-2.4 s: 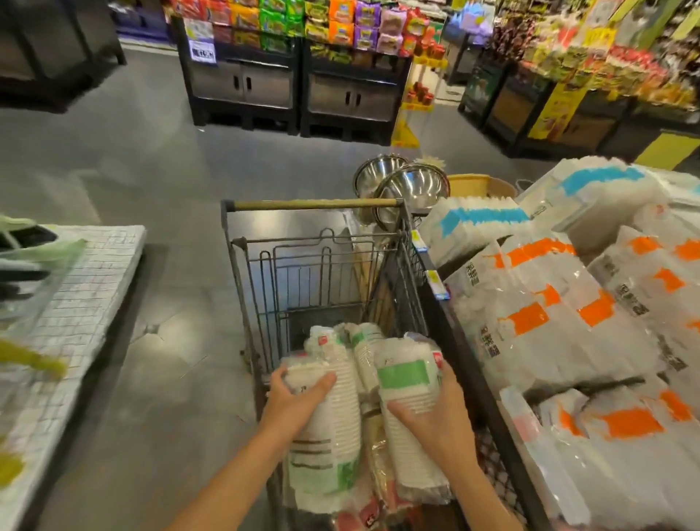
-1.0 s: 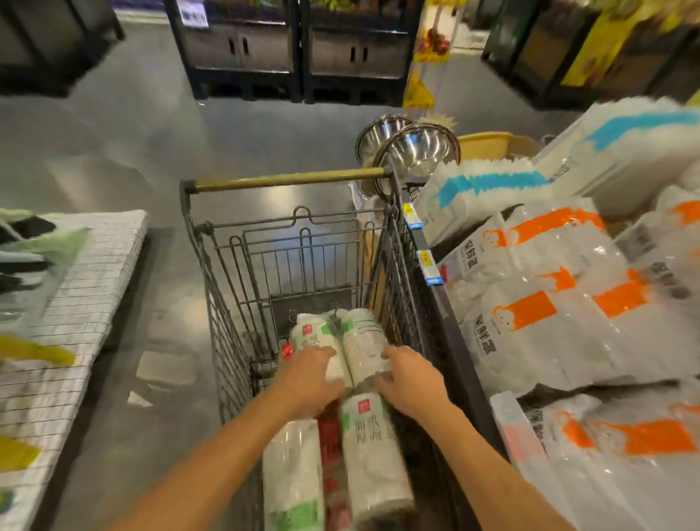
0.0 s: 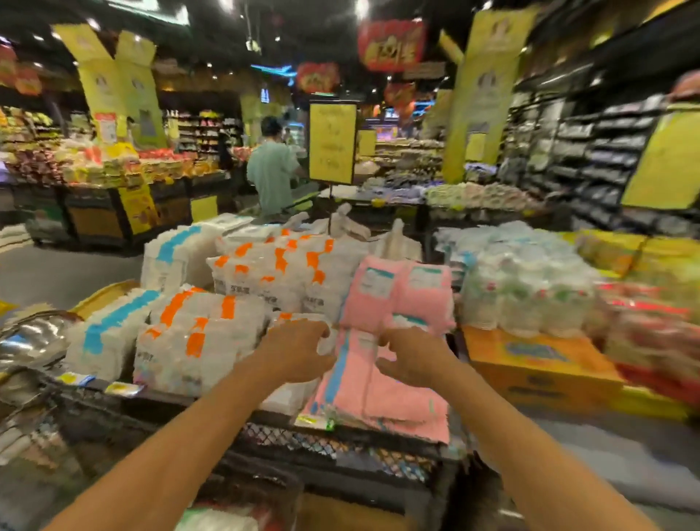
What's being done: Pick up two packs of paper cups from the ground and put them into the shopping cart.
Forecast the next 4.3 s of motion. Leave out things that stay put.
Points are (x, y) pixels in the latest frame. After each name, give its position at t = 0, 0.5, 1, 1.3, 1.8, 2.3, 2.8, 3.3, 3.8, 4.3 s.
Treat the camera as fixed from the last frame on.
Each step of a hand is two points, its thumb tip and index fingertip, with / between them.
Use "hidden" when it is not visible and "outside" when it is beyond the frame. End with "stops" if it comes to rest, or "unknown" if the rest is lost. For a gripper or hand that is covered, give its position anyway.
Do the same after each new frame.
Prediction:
left hand: (335, 354)/(325, 330) outside unknown
right hand: (370, 359)/(376, 341) outside unknown

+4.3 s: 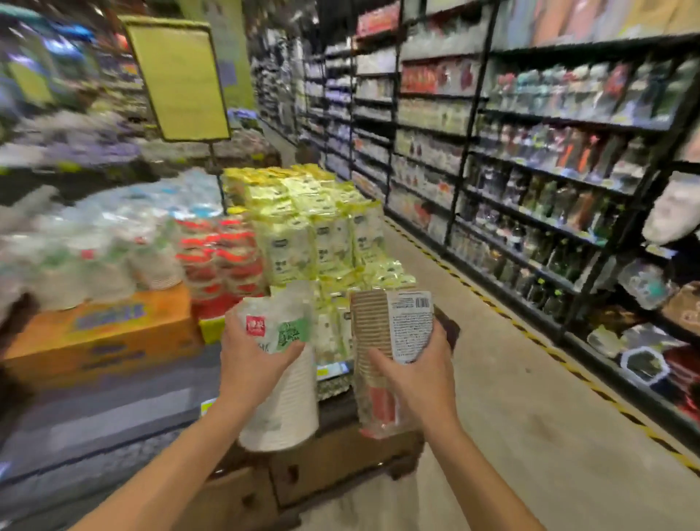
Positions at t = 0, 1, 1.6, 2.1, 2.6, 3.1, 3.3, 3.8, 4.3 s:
brown paper cup pack with red wrapper: (392, 359) outside hidden hidden hidden outside outside hidden hidden

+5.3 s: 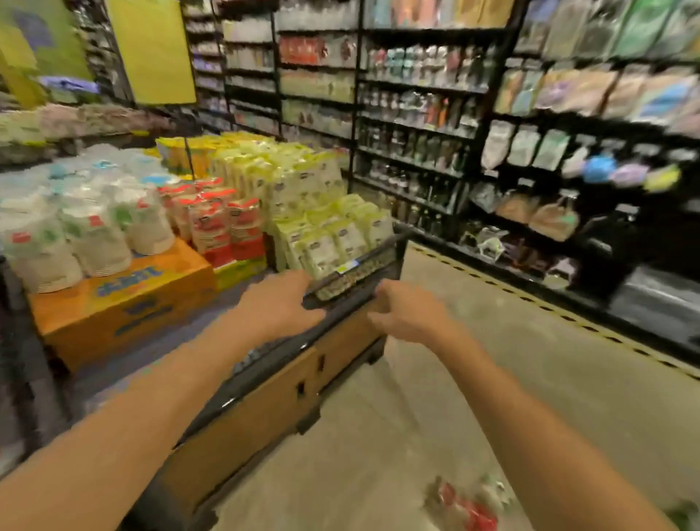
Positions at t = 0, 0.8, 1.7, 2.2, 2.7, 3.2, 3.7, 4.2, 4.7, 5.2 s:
white paper cup pack with green label: (495, 493) (495, 493) (495, 493) (500, 491) (487, 467) (583, 401) outside outside outside outside
brown paper cup pack with red wrapper: (462, 509) (462, 509) (462, 509) (467, 513) (496, 511) (667, 440) outside outside outside outside
left hand: (332, 312)/(316, 292) (555, 340)/(555, 325) (555, 428)/(544, 418) (537, 485)/(511, 462) (525, 475)/(510, 446) (630, 401)/(613, 369) outside outside unknown
right hand: (366, 314)/(379, 296) (599, 361)/(621, 362) (556, 459)/(563, 477) (485, 511)/outside (513, 500)/outside (656, 423)/(694, 464) outside outside outside outside

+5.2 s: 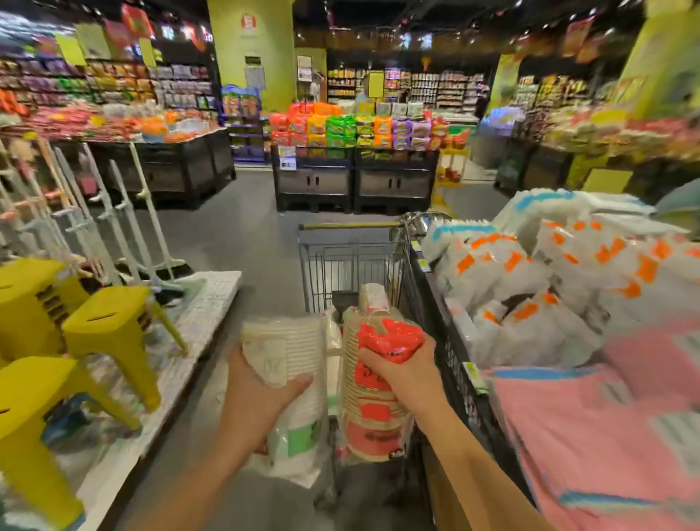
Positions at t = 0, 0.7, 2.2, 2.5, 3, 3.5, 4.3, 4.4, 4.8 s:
white paper cup pack with green label: (284, 394) (321, 289) (335, 313) stops
brown paper cup pack with red wrapper: (377, 383) (386, 309) (397, 285) stops
left hand: (313, 376)/(256, 333) (334, 283)/(308, 270) (274, 246)/(259, 242) (119, 310)/(87, 299) unknown
right hand: (359, 355)/(408, 329) (369, 276)/(397, 274) (292, 248)/(295, 241) (155, 289)/(164, 282) outside unknown

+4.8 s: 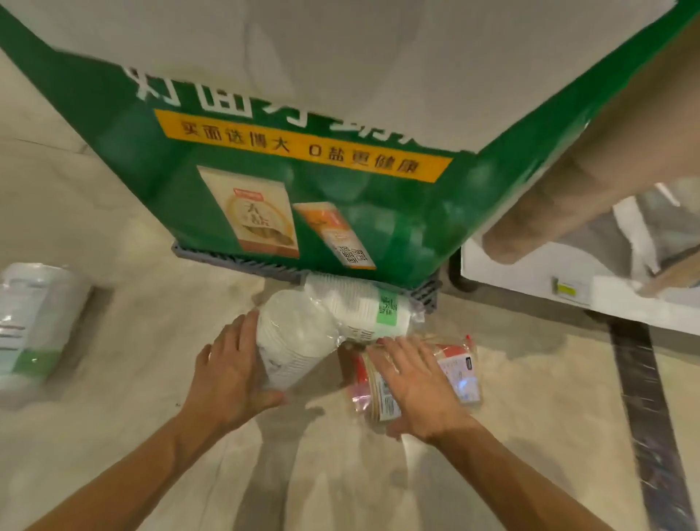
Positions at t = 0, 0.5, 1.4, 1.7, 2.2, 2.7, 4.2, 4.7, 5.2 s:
left hand: (295, 404)/(259, 313) (311, 399)/(263, 302) unknown
right hand: (380, 426)/(371, 340) (382, 426)/(411, 335) unknown

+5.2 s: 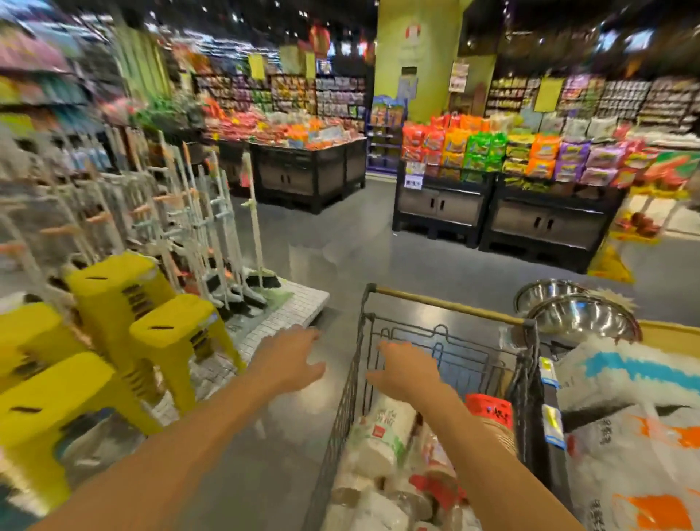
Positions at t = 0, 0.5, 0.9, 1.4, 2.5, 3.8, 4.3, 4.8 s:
left hand: (328, 365)/(318, 335) outside unknown
right hand: (366, 369)/(380, 353) outside unknown

